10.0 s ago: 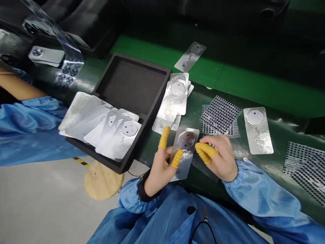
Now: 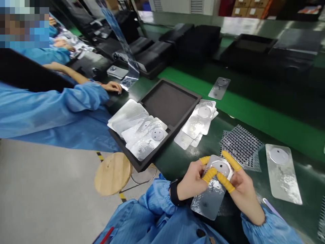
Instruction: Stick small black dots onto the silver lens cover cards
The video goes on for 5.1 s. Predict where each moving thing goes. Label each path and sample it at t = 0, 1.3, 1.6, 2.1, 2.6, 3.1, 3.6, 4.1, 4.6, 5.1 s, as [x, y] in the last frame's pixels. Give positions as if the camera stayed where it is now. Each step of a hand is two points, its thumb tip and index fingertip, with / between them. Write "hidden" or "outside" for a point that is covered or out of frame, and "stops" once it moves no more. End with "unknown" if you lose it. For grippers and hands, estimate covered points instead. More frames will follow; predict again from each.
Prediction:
silver lens cover card: [212, 187] hidden hidden [153, 139] stops
silver lens cover card: [219, 88] [208, 80] [214, 68] [221, 181] [227, 188] [204, 167] [194, 160] [208, 167] [211, 165] [200, 172]
clear sheet of black dots, partly used: hidden [224, 192] [231, 184] [235, 191] [253, 196] [225, 179] [220, 183] [224, 183] [229, 182] [222, 174]
left hand: [224, 171]/[225, 167] [221, 78]/[217, 72] [230, 71]/[234, 60] [229, 186]/[223, 185] [222, 189]/[228, 190] [203, 172]/[207, 156] [190, 167]/[188, 145] [206, 178]/[206, 149] [206, 169]/[198, 140] [205, 171]/[203, 168]
right hand: [218, 172]/[221, 151] [240, 194]/[238, 182] [239, 196]/[233, 190] [243, 205]/[240, 196] [233, 192]/[228, 185] [232, 177]/[230, 177] [212, 163]/[206, 162] [214, 179]/[208, 163] [222, 176]/[217, 160] [224, 187]/[216, 181]

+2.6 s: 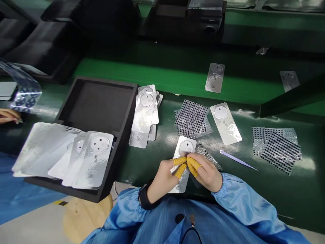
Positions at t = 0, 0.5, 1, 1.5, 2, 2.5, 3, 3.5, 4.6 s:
silver lens cover card: [182, 165] [161, 157] [147, 157] [152, 160] [160, 154] [157, 165] [168, 167] [165, 167] [164, 164]
clear sheet of black dots, partly used: [206, 157] [180, 157] [169, 167] [173, 164] [176, 161] [183, 153] [194, 150] [192, 158] [185, 146]
left hand: [185, 166]/[191, 163] [164, 161]/[165, 144] [146, 165]/[136, 144] [155, 170]/[143, 142] [157, 161]/[138, 136] [165, 160]/[166, 156] [173, 163]/[180, 159] [170, 165]/[177, 161] [164, 170]/[171, 154]
right hand: [191, 164]/[185, 160] [186, 152]/[184, 153] [160, 151]/[152, 154] [160, 167]/[151, 155] [171, 159]/[161, 146] [188, 163]/[179, 162] [178, 160]/[174, 160] [181, 153]/[177, 153] [171, 167]/[158, 154]

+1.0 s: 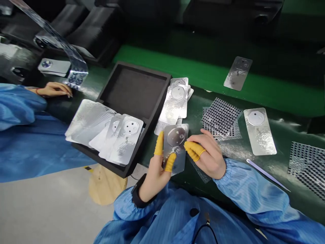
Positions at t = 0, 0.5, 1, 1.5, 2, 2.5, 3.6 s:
silver lens cover card: [175, 149] [186, 154] [191, 149] [184, 159] [195, 163] [191, 163] [199, 161]
clear sheet of black dots, partly used: [202, 165] [206, 163] [210, 161] [207, 152] [224, 153] [219, 160] [225, 148]
left hand: [173, 156]/[166, 134] [187, 164]/[181, 135] [187, 155]/[173, 127] [190, 155]/[189, 152] [197, 160]/[204, 158] [193, 161]/[199, 159] [192, 165]/[204, 152]
right hand: [192, 146]/[185, 148] [195, 163]/[186, 149] [204, 157]/[196, 142] [211, 163]/[203, 161] [205, 159]/[200, 158] [207, 152]/[203, 151] [205, 166]/[193, 149]

